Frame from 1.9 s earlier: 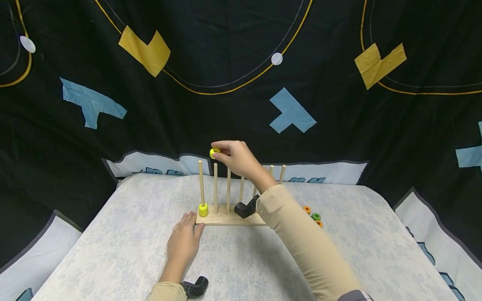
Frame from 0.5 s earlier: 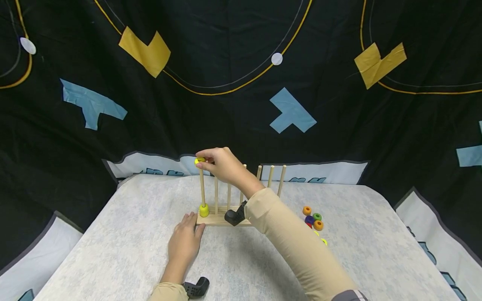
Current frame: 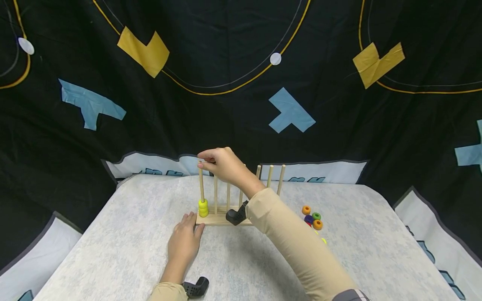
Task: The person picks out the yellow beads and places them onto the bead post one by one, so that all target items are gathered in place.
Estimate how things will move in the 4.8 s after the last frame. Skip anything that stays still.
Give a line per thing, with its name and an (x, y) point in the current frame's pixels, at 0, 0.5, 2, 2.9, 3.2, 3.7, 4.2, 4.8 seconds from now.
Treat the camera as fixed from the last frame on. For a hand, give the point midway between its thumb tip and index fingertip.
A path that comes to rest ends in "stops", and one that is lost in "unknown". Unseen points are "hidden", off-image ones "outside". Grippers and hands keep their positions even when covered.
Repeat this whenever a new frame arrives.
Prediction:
right hand: (193, 162) (199, 167) (255, 211) (291, 220) (294, 226) (292, 227) (290, 226) (286, 228)

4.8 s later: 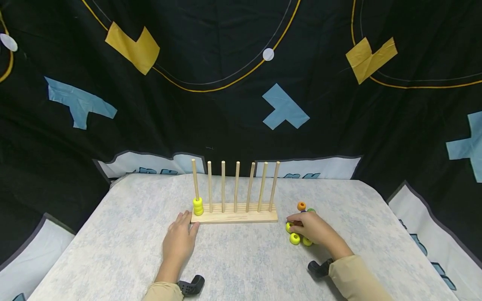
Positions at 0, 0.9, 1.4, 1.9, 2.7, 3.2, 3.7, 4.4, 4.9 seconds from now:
yellow bead: (289, 227) (286, 225) (279, 216) (262, 214) (234, 197) (230, 177) (231, 157) (217, 151) (201, 154)
right hand: (281, 225) (278, 223) (270, 216) (253, 213) (226, 197) (222, 177) (223, 157) (209, 150) (193, 153)

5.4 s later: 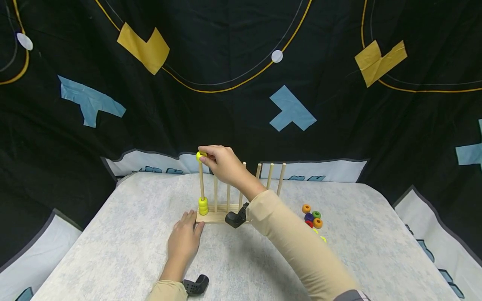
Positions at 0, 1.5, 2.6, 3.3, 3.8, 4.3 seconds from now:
yellow bead: (200, 156) (203, 196) stops
right hand: (194, 155) (205, 179) (245, 215) (284, 214) (288, 231) (288, 237)

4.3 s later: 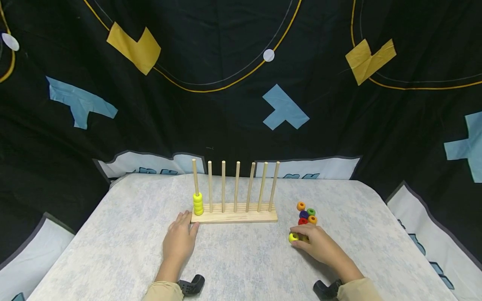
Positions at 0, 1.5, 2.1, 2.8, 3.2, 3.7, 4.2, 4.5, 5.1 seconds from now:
yellow bead: (293, 237) (271, 227) (237, 216) (231, 181) (231, 166) (225, 156) (214, 153) (206, 153) (194, 156)
right hand: (283, 235) (261, 226) (229, 214) (223, 182) (224, 166) (219, 156) (208, 153) (200, 153) (189, 157)

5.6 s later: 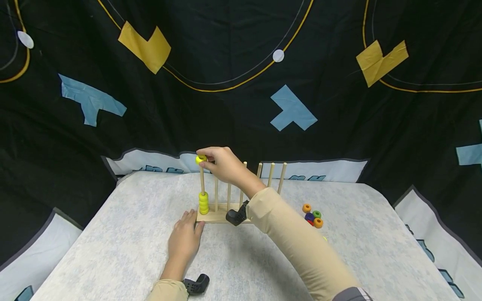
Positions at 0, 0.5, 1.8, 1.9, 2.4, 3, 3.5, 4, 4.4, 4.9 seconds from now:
yellow bead: (201, 160) (206, 191) stops
right hand: (193, 160) (193, 161) (215, 188) (217, 192) (231, 205) (258, 207) (284, 205) (301, 211) (310, 219) (311, 229)

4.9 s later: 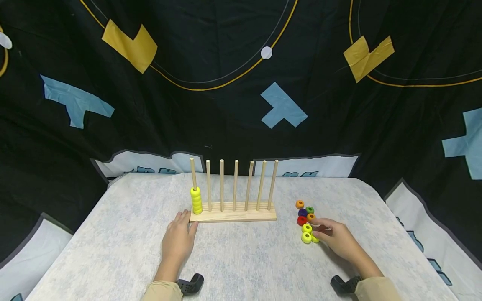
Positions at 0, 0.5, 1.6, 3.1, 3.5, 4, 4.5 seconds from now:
yellow bead: (316, 238) (315, 236) (317, 232) (287, 218) (268, 214) (249, 208) (239, 196)
right hand: (304, 225) (304, 230) (305, 230) (277, 216) (259, 213) (241, 208) (231, 197)

